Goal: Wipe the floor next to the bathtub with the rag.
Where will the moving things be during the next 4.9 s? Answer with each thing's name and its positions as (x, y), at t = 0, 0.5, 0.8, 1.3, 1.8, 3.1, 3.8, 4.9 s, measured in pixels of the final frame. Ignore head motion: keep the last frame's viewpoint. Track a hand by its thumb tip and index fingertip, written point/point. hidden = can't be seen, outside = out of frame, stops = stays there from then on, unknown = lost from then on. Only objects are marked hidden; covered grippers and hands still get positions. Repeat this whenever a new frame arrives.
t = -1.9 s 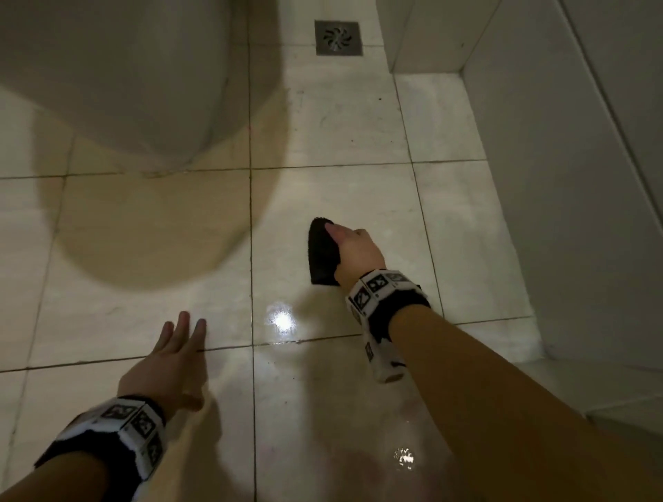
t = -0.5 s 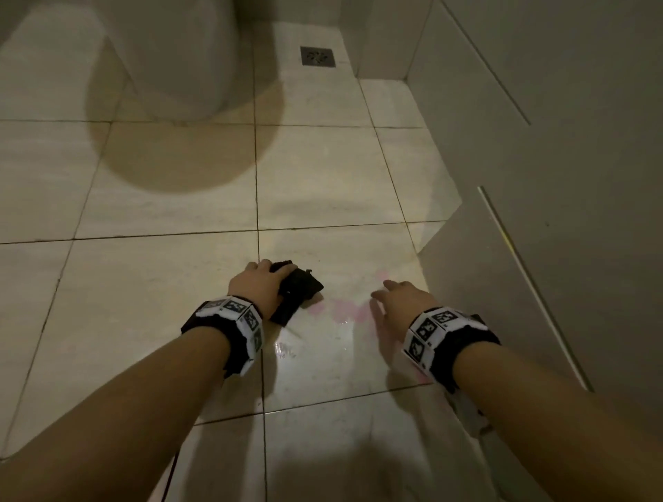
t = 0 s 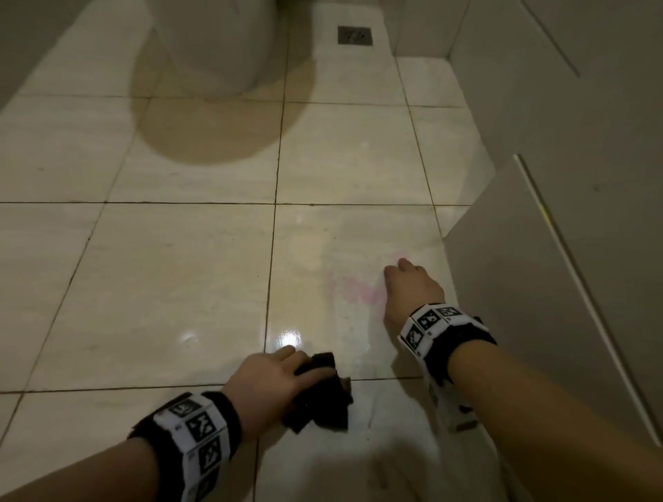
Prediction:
black rag: (321, 393) (326, 360) (298, 371) (357, 230) (311, 283) (338, 336) (442, 310) (334, 310)
left hand: (288, 430)/(320, 381) (302, 389)/(325, 345) (273, 357)/(260, 275) (251, 359)/(263, 265) (252, 359)/(264, 262) (250, 358)/(262, 267) (245, 354)/(254, 286) (231, 474)/(228, 349)
right hand: (395, 299)/(391, 280) (373, 276)/(357, 260) (293, 363)/(285, 320) (358, 236)/(349, 215) (327, 293)/(302, 264) (347, 360)/(332, 325) (434, 330)/(437, 290) (343, 332)/(340, 294)

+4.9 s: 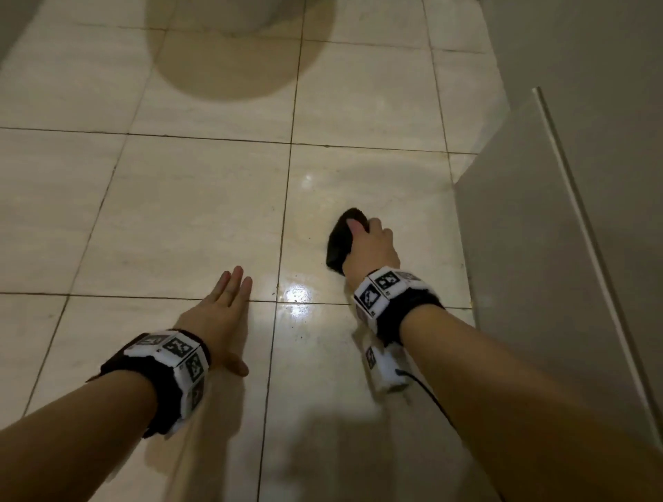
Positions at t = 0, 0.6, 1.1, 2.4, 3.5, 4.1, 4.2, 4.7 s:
black rag: (346, 241) (333, 276) (332, 359) (394, 418) (344, 372) (277, 433) (274, 399) (240, 467)
left hand: (251, 370)/(248, 271) (238, 416)/(227, 312) (230, 418)/(244, 315) (225, 415)/(261, 316) (234, 378)/(251, 320) (199, 431)/(209, 384) (183, 461)/(194, 402) outside/(116, 460)
right hand: (353, 261)/(352, 228) (339, 297)/(323, 262) (348, 384)/(328, 344) (405, 447)/(380, 381) (362, 396)/(340, 343) (294, 454)/(264, 409) (286, 417)/(270, 365) (264, 484)/(217, 447)

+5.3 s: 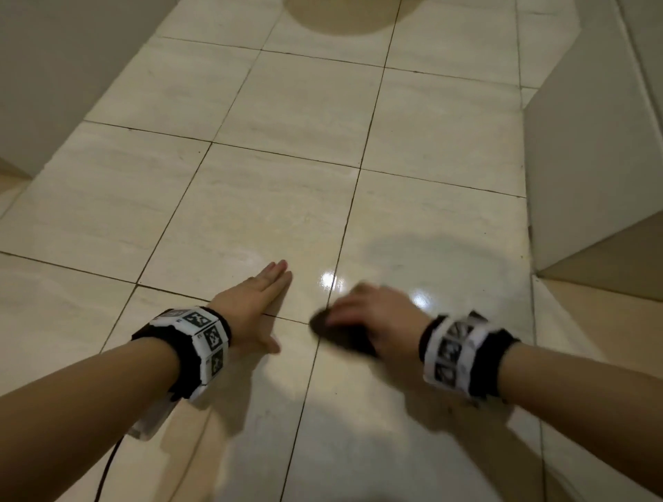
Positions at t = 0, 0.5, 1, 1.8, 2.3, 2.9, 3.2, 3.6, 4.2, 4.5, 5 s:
black rag: (343, 331) (383, 392) (429, 391) (495, 358) (502, 400) (492, 348) (510, 359) (536, 376) outside (563, 475) (425, 389)
left hand: (282, 345)/(287, 261) (328, 338)/(339, 258) (354, 340)/(367, 260) (380, 343)/(396, 273) (420, 348)/(437, 279) (425, 299)/(455, 280) (461, 295)/(464, 285) (506, 376)/(552, 345) outside/(583, 470) (543, 481)/(561, 429) (411, 407)/(423, 357)
right hand: (355, 342)/(321, 327) (405, 407)/(371, 386) (449, 400)/(412, 377) (516, 377)/(485, 344) (537, 456)/(499, 401) (507, 370)/(486, 315) (548, 389)/(534, 330) (581, 399)/(572, 340) (658, 450)/(614, 402) (637, 450)/(590, 411) (603, 453)/(587, 430)

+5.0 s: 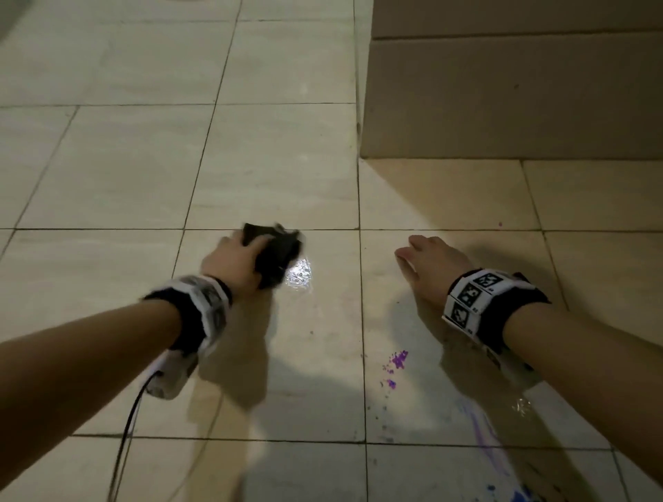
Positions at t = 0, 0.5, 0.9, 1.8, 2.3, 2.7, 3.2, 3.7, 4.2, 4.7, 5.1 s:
black rag: (271, 254) (237, 238) (320, 344) (265, 332) (345, 352) (407, 402) (386, 403) (439, 171) (379, 253) (398, 256) (477, 305)
left hand: (259, 268)/(268, 231) (225, 254)/(234, 218) (302, 371)/(322, 332) (260, 358)/(269, 303) (333, 374)/(338, 326) (363, 367)/(371, 343) (344, 296)/(347, 228) (348, 290)/(344, 218) (348, 293)/(347, 219) (350, 293)/(346, 218) (380, 273)/(373, 226)
right hand: (410, 269)/(403, 259) (422, 282)/(406, 261) (421, 293)/(407, 266) (420, 300)/(406, 282) (414, 289)/(401, 273) (412, 345)/(385, 318) (421, 448)/(378, 418) (443, 174)/(437, 146) (389, 258)/(362, 245) (413, 272)/(390, 245) (485, 318)/(456, 285)

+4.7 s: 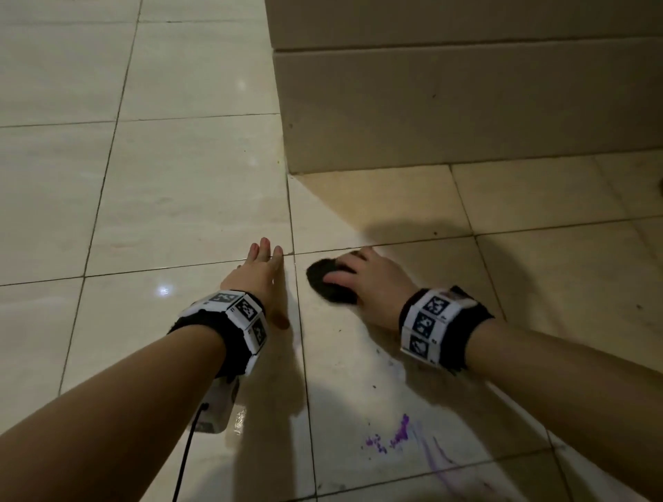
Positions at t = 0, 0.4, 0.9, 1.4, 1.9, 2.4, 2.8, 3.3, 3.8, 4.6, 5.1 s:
black rag: (334, 281) (413, 329) (475, 240) (442, 187) (431, 183) (395, 277) (400, 271) (521, 188) (475, 198) (526, 204) (498, 268)
left hand: (287, 326)/(277, 243) (316, 302)/(305, 250) (341, 317)/(334, 238) (352, 300)/(335, 238) (349, 315)/(336, 239) (346, 310)/(323, 239) (351, 312)/(326, 241) (443, 259)/(413, 207) (456, 263)/(429, 198) (453, 264)/(428, 198) (458, 262)/(435, 201)
right hand: (350, 296)/(324, 270) (420, 345)/(390, 310) (471, 239)/(463, 225) (454, 195)/(437, 168) (440, 193)/(421, 167) (412, 271)/(375, 264) (417, 269)/(384, 261) (516, 181)/(506, 174) (495, 206)/(471, 183) (521, 193)/(510, 190) (517, 279)/(488, 248)

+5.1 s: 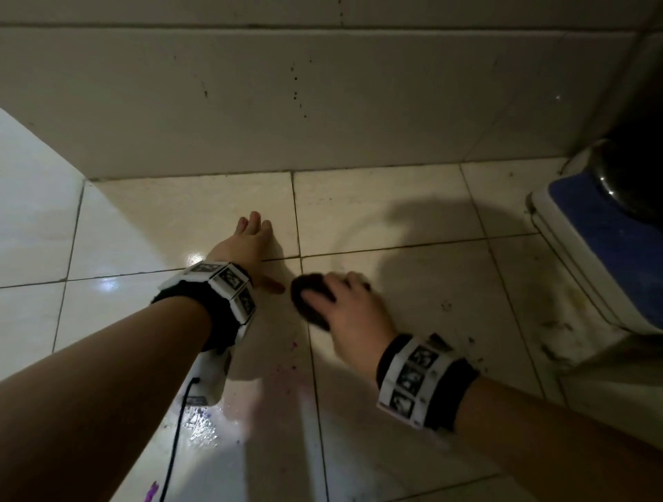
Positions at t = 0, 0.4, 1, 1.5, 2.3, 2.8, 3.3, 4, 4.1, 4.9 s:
black rag: (315, 299) (347, 239) (353, 279) (432, 267) (479, 300) (474, 334) (425, 410) (326, 453) (341, 391) (246, 326)
left hand: (281, 289)/(268, 215) (228, 351)/(235, 271) (232, 375)/(240, 289) (265, 371)/(275, 290) (264, 367)/(272, 294) (262, 368)/(271, 299) (275, 378)/(272, 307) (198, 407)/(230, 335) (144, 415)/(191, 343) (70, 470)/(109, 341)
right hand: (334, 312)/(305, 275) (353, 265)/(345, 226) (358, 302)/(346, 260) (434, 282)/(425, 245) (488, 312)/(476, 274) (481, 352)/(468, 306) (437, 443)/(412, 383) (336, 468)/(318, 414) (344, 401)/(330, 351) (258, 346)/(235, 307)

